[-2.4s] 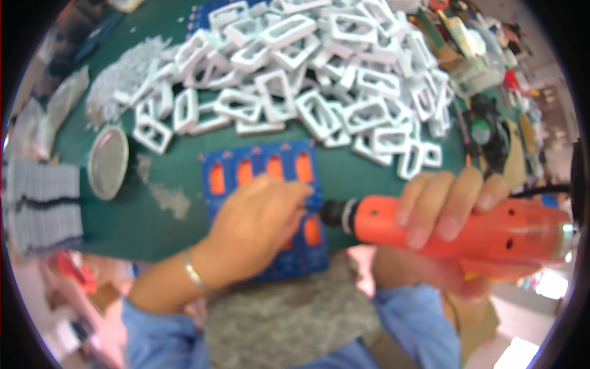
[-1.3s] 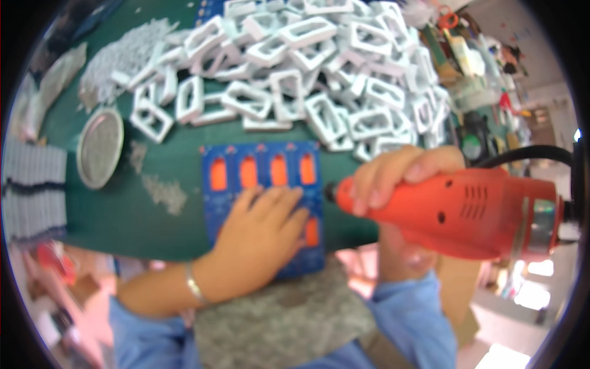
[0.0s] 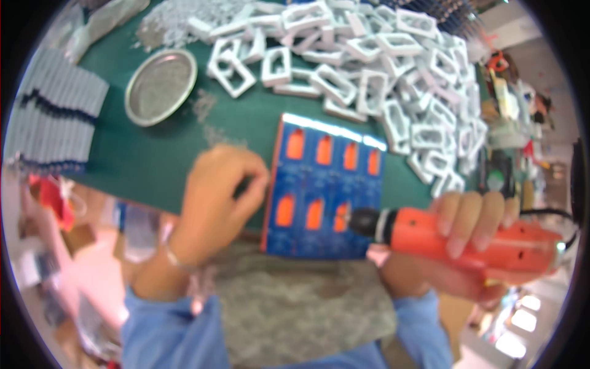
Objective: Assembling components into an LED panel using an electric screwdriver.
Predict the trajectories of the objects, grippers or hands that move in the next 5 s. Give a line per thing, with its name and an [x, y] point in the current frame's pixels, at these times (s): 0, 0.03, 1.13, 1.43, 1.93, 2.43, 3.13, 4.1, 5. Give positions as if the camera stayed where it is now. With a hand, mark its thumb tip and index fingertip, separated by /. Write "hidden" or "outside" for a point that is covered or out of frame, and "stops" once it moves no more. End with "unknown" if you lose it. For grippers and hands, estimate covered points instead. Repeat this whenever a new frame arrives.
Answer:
red electric screwdriver: [463, 240] [458, 239] [404, 219] [396, 208] [395, 166] [473, 183] [451, 221] [431, 220] [485, 205]
left hand: [265, 180]/[265, 173] [269, 191]/[267, 184] [288, 204]/[287, 165] [287, 204]/[286, 163] [291, 200]/[286, 163] [255, 148]/[253, 136] [305, 211]/[303, 201] [297, 208]/[304, 177] [267, 207]/[265, 192]
right hand: [491, 308]/[508, 217] [487, 315]/[507, 218] [393, 329]/[413, 166] [366, 320]/[374, 143] [394, 267]/[342, 140] [510, 253]/[494, 142] [488, 296]/[490, 181] [401, 295]/[418, 172] [492, 288]/[518, 184]

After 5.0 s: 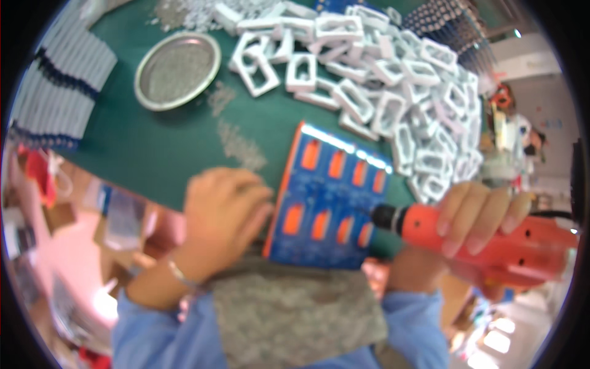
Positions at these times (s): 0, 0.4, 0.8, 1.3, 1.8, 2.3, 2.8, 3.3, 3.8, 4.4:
red electric screwdriver: [481, 238] [460, 256] [456, 253] [453, 249] [447, 253] [444, 243] [466, 244] [462, 252] [462, 257] [461, 260]
left hand: [268, 211]/[269, 196] [257, 185]/[254, 183] [310, 222]/[311, 215] [304, 215]/[321, 199] [302, 215]/[320, 189] [310, 220]/[320, 183] [258, 153]/[261, 140] [250, 163]/[252, 157] [319, 228]/[324, 218] [323, 220]/[340, 200]
right hand: [479, 308]/[513, 225] [451, 318]/[481, 244] [469, 324]/[498, 234] [438, 324]/[471, 229] [394, 329]/[445, 224] [410, 308]/[426, 215] [458, 303]/[485, 225] [453, 309]/[476, 233] [474, 315]/[491, 244] [469, 314]/[488, 244]

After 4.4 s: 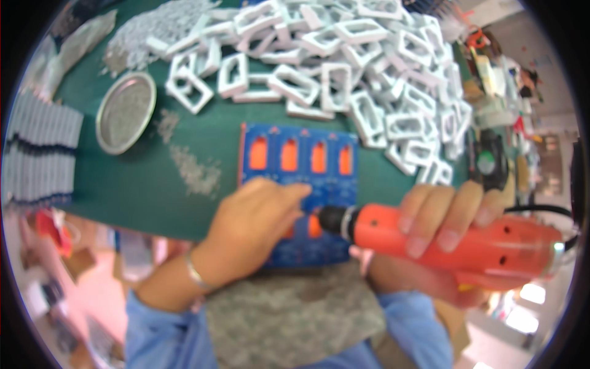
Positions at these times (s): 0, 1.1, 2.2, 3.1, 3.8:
red electric screwdriver: [447, 240] [437, 233] [463, 242] [452, 246] [434, 254]
left hand: [295, 216]/[305, 192] [284, 224]/[294, 202] [220, 203]/[215, 199] [302, 220]/[308, 206] [297, 223]/[311, 194]
right hand: [468, 312]/[485, 212] [384, 319]/[405, 193] [457, 308]/[483, 224] [458, 321]/[489, 221] [381, 330]/[421, 222]

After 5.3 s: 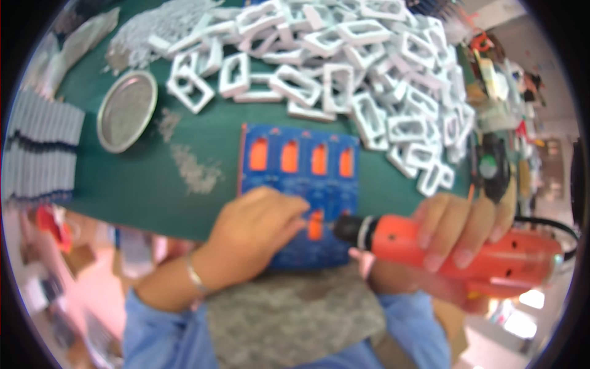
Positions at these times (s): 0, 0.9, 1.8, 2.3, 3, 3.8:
red electric screwdriver: [454, 249] [455, 259] [453, 214] [470, 230] [464, 246] [460, 255]
left hand: [300, 223]/[299, 210] [312, 226]/[334, 192] [312, 248]/[320, 217] [208, 160]/[207, 154] [314, 224]/[311, 210] [317, 217]/[342, 191]
right hand: [462, 322]/[491, 233] [412, 321]/[459, 237] [451, 282]/[446, 202] [477, 287]/[491, 210] [481, 314]/[501, 228] [420, 323]/[468, 229]

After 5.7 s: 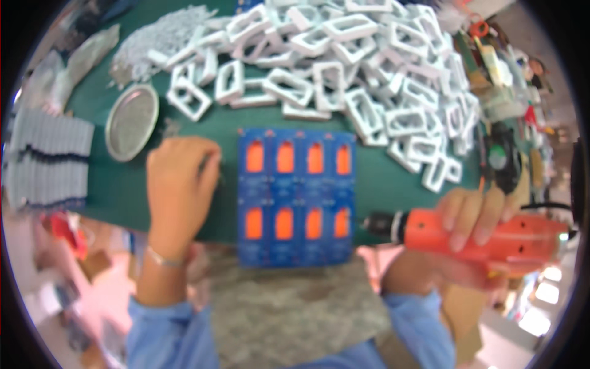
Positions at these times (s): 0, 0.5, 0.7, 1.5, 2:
red electric screwdriver: [478, 234] [474, 232] [470, 235] [475, 253] [465, 251]
left hand: [221, 164]/[218, 158] [237, 173]/[238, 171] [296, 211]/[299, 203] [329, 219]/[347, 200] [335, 222]/[356, 195]
right hand: [499, 292]/[511, 206] [503, 289]/[508, 204] [504, 296]/[514, 205] [474, 324]/[511, 230] [418, 304]/[464, 221]

